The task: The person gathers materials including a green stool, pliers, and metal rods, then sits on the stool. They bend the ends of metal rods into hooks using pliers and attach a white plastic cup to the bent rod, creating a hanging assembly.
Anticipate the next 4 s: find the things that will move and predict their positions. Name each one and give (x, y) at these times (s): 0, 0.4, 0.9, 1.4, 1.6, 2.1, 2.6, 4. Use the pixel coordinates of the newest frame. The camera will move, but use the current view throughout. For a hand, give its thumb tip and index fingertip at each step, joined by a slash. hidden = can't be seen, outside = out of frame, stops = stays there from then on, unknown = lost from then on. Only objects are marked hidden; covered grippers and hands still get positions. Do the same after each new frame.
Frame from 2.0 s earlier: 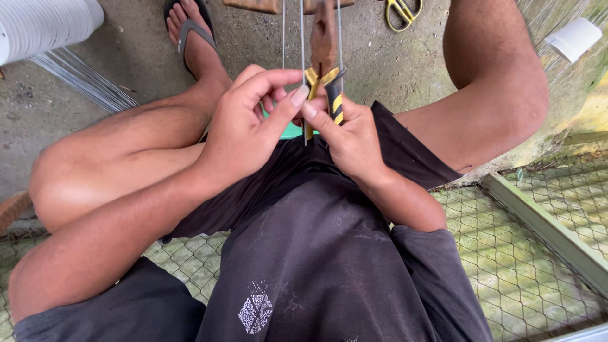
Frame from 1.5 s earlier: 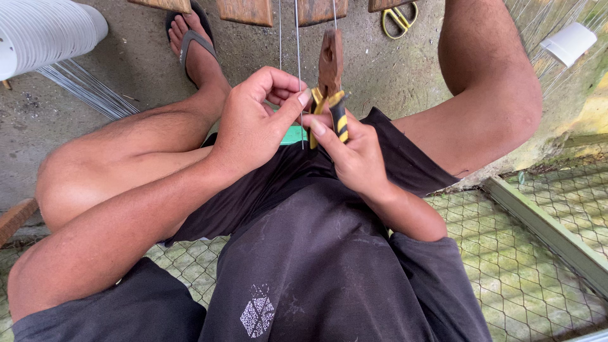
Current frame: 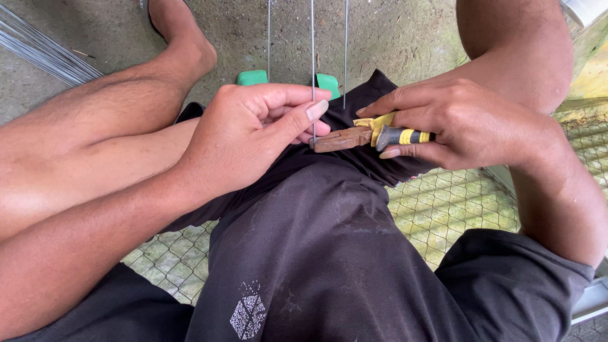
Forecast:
rusty pliers with yellow and black handles: (372, 136) (374, 133) (373, 135) (373, 132) (372, 131) (371, 131) (370, 130) (355, 122)
thin metal rod: (313, 62) (314, 60) (314, 60) (315, 57) (314, 57) (312, 54) (311, 53) (301, 47)
left hand: (312, 109)/(326, 94) (314, 107)/(328, 96) (315, 106)/(328, 95) (315, 104)/(328, 93) (315, 103)/(328, 93) (313, 104)/(326, 93) (312, 103)/(325, 95) (306, 101)/(312, 105)
right hand: (391, 156)/(380, 138) (388, 155)/(386, 138) (388, 154)/(383, 139) (390, 151)/(380, 135) (390, 150)/(380, 135) (384, 151)/(376, 134) (385, 151)/(380, 132) (384, 107)/(390, 99)

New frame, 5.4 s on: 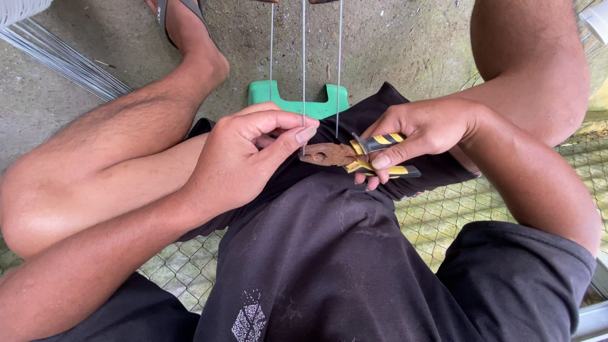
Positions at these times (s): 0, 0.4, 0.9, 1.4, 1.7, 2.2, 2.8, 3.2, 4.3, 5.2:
rusty pliers with yellow and black handles: (355, 156) (358, 156) (355, 157) (352, 149) (352, 146) (351, 145) (396, 126) (376, 32) (326, 0) outside
thin metal rod: (304, 71) (304, 71) (305, 72) (304, 69) (302, 68) (301, 67) (286, 69) (313, 65) (276, 1) outside
thin metal rod: (272, 53) (272, 53) (272, 53) (272, 53) (272, 53) (272, 53) (272, 53) (271, 63) outside outside
left hand: (304, 134)/(312, 125) (301, 137)/(312, 129) (303, 135)/(312, 129) (303, 128)/(309, 127) (304, 128)/(308, 128) (303, 124)/(309, 125) (287, 123)/(298, 119) (271, 114)/(284, 106) (282, 114)/(292, 111) (300, 97)/(311, 96)
right hand: (377, 166)/(373, 179) (378, 164)/(399, 173) (371, 169)/(382, 181) (368, 171)/(380, 168) (367, 172)/(375, 162) (363, 168)/(373, 155) (384, 153)/(384, 144) (381, 74)/(335, 69) (292, 55)/(299, 33) (297, 30)/(304, 22)

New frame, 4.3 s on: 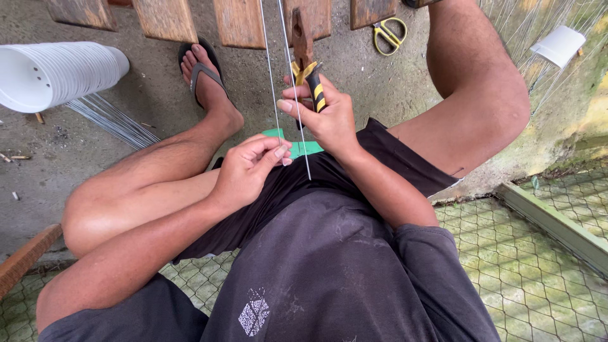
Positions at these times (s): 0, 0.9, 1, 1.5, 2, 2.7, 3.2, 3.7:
rusty pliers with yellow and black handles: (305, 66) (305, 46) (302, 35) (300, 46) (287, 20) (277, 27) outside (330, 23)
thin metal rod: (270, 71) (287, 51) (285, 48) (279, 47) (263, 38) (259, 35) (314, 22) hidden
thin metal rod: (269, 66) (283, 47) (280, 44) (272, 44) (259, 38) (249, 35) (302, 11) (282, 12)
left hand: (281, 149)/(290, 147) (295, 136)/(305, 135) (294, 129)/(303, 128) (290, 139)/(296, 135) (271, 127)/(275, 122) (269, 143)/(270, 137) (297, 93)/(305, 93) (283, 89)/(291, 88)
right hand: (285, 105)/(290, 90) (285, 87)/(291, 82) (283, 77)/(289, 72) (284, 81)/(276, 75) (271, 59)/(262, 51) (264, 80)/(260, 81) (301, 40)/(313, 34) (316, 65)/(324, 58)

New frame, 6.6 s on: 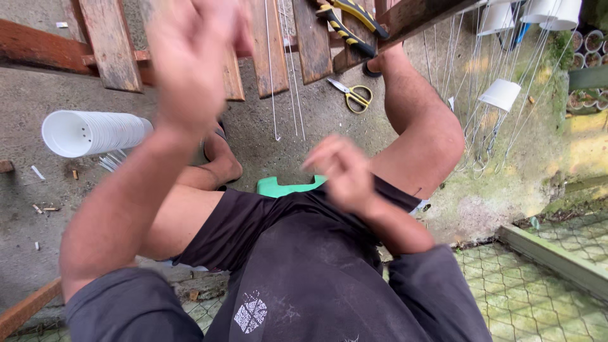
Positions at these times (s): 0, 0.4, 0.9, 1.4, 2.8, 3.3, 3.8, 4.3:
rusty pliers with yellow and black handles: (338, 10) (338, 10) (338, 10) (338, 10) hidden (343, 141) (322, 157) (316, 154)
thin metal rod: (295, 71) (301, 76) (295, 61) (301, 71) (304, 121) stops
thin metal rod: (271, 71) (275, 69) (259, 67) (256, 72) (258, 119) stops
thin metal rod: (288, 71) (288, 71) (288, 71) (258, 82) (276, 109) (276, 117) stops
right hand: (313, 168)/(313, 164) (309, 113)/(299, 109) (309, 113)/(302, 109) (311, 112)/(304, 110) (380, 72)/(386, 79) (361, 182)/(354, 187) (345, 188)/(343, 174) (342, 183)/(324, 164)

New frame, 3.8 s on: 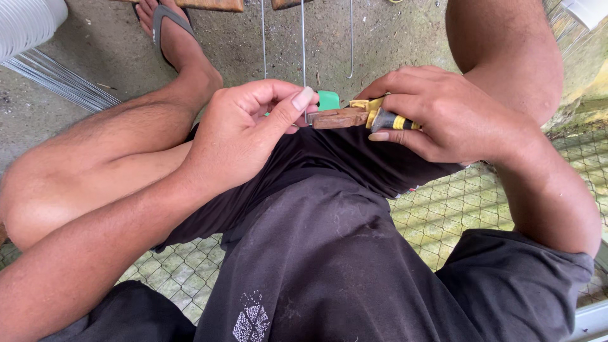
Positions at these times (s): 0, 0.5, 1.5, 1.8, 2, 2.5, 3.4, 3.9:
rusty pliers with yellow and black handles: (369, 116) (364, 116) (364, 114) (363, 115) (361, 114) (363, 111) (374, 108) (354, 129)
thin metal rod: (304, 55) (304, 59) (305, 57) (305, 57) (301, 53) (305, 51) (297, 51) (294, 39)
left hand: (301, 101)/(315, 99) (306, 101)/(314, 102) (307, 100)/(315, 105) (309, 99)/(315, 102) (304, 99)/(307, 103) (305, 97)/(302, 106) (301, 96)/(304, 101) (299, 109)/(305, 107)
right hand: (379, 141)/(377, 119) (377, 137)/(354, 102) (377, 137)/(365, 108) (379, 136)/(374, 111) (372, 134)/(376, 108) (381, 111)/(392, 101) (372, 138)/(372, 121) (373, 146)/(373, 161)

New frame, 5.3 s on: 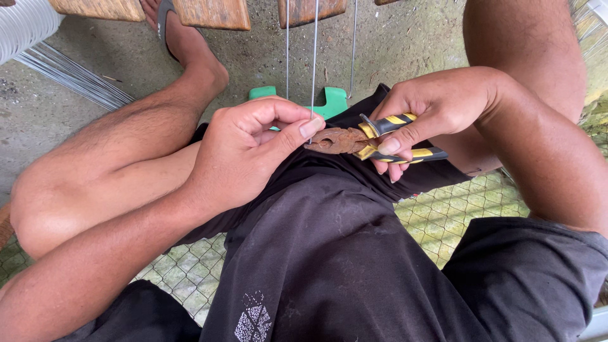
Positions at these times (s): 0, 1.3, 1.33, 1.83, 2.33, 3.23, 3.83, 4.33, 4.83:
rusty pliers with yellow and black handles: (368, 142) (367, 143) (367, 142) (363, 139) (360, 136) hidden hidden outside outside
thin metal rod: (287, 49) (287, 49) (287, 49) (287, 49) (287, 49) (293, 58) (292, 22) outside outside
thin metal rod: (314, 66) (314, 66) (313, 66) (316, 63) (310, 62) (293, 67) (299, 36) outside outside
left hand: (308, 127)/(316, 123) (309, 127)/(313, 125) (309, 126)/(313, 125) (309, 122)/(309, 123) (309, 117)/(307, 118) (288, 121)/(301, 116) (292, 110)/(301, 107) (312, 66)/(320, 63) (317, 46)/(332, 36)
right hand: (384, 152)/(384, 167) (377, 157)/(398, 170) (376, 157)/(399, 170) (372, 164)/(387, 156) (377, 155)/(372, 135) (474, 28)/(483, 23) unknown

